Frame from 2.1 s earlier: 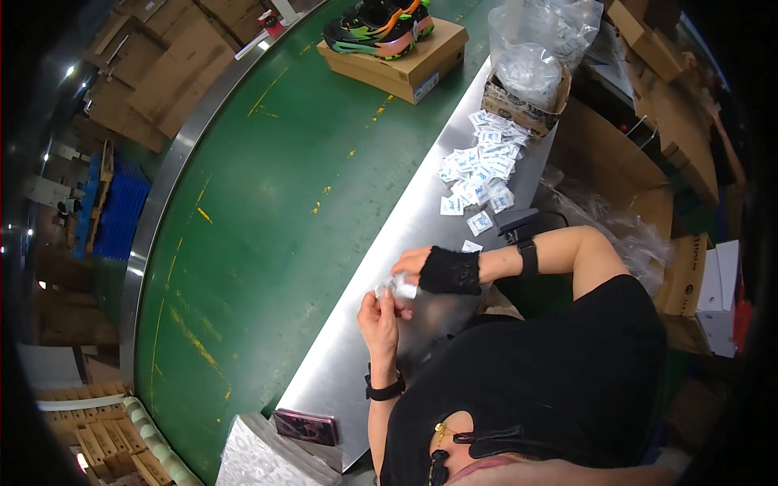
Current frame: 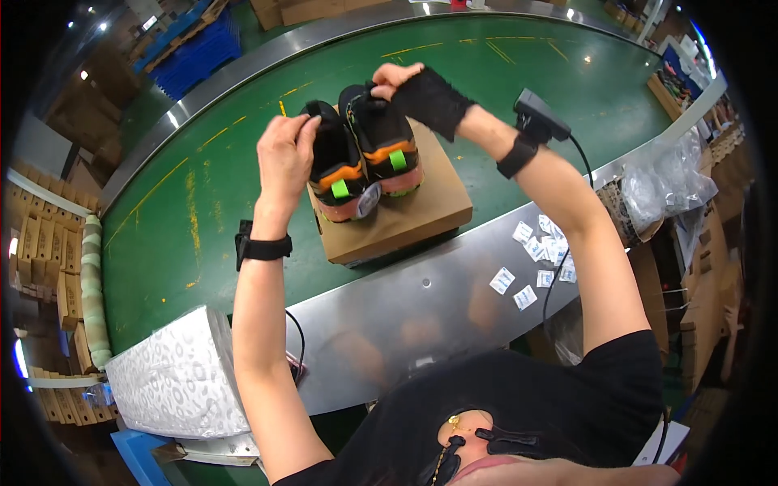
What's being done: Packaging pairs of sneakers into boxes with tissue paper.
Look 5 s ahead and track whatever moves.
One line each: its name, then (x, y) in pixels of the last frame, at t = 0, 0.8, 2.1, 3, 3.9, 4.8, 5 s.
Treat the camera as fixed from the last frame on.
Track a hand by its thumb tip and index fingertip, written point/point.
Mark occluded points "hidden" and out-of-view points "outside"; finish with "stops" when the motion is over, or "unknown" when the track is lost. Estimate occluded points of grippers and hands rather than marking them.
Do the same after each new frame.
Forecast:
brown cardboard shoe box: (395, 200) (395, 200) (367, 169) (373, 155) (350, 142) stops
black, orange and green sneaker: (333, 164) (253, 239) (222, 273) stops
black, orange and green sneaker: (382, 140) (506, 124) (478, 163) stops
patterned white tissue paper sheet: hidden hidden hidden (179, 389) (350, 146) (377, 131) (368, 133)
left hand: (319, 128)/(310, 119) (228, 239)/(227, 226) (340, 250)/(325, 239) (153, 394)/(158, 397) (318, 214)/(287, 189) (333, 222)/(333, 219) (361, 226)/(355, 218)
right hand: (380, 99)/(380, 85) (525, 114)/(520, 102) (481, 166)/(470, 177) (381, 251)/(362, 232) (489, 55)/(493, 58) (305, 207)/(287, 210) (231, 283)/(213, 287)

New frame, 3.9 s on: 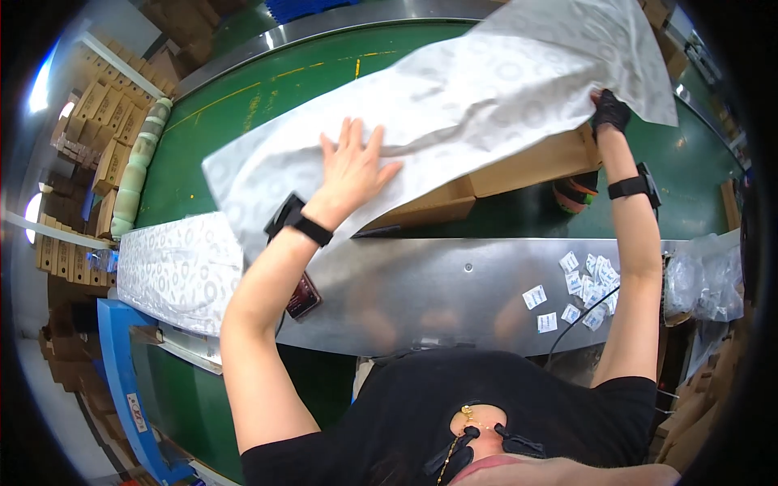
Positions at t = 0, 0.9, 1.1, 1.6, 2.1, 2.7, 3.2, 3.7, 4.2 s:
black, orange and green sneaker: (285, 181) (285, 181) (285, 181) (287, 169) (350, 63) (417, 186) hidden hidden hidden
black, orange and green sneaker: (575, 191) (575, 191) (575, 191) (575, 191) (575, 191) (575, 191) (575, 191) (568, 194) (522, 211)
patterned white tissue paper sheet: (444, 115) (474, 112) (465, 110) (446, 115) (412, 142) (447, 97) (435, 113) (427, 114) (427, 114)
left hand: (396, 162)/(376, 129) (404, 178)/(404, 176) (428, 191)/(425, 182) (448, 193)/(438, 181) (371, 189)/(375, 183) (407, 114)/(408, 130) (417, 144)/(411, 143) (521, 188)/(522, 145) (514, 218)/(499, 172)
right hand: (593, 87)/(595, 91) (388, 151)/(370, 147) (287, 195)/(268, 193) (284, 160)/(297, 151) (384, 31)/(398, 53) (398, 174)/(401, 174) (559, 152)/(564, 140) (582, 169)/(579, 153) (518, 158)/(508, 139)

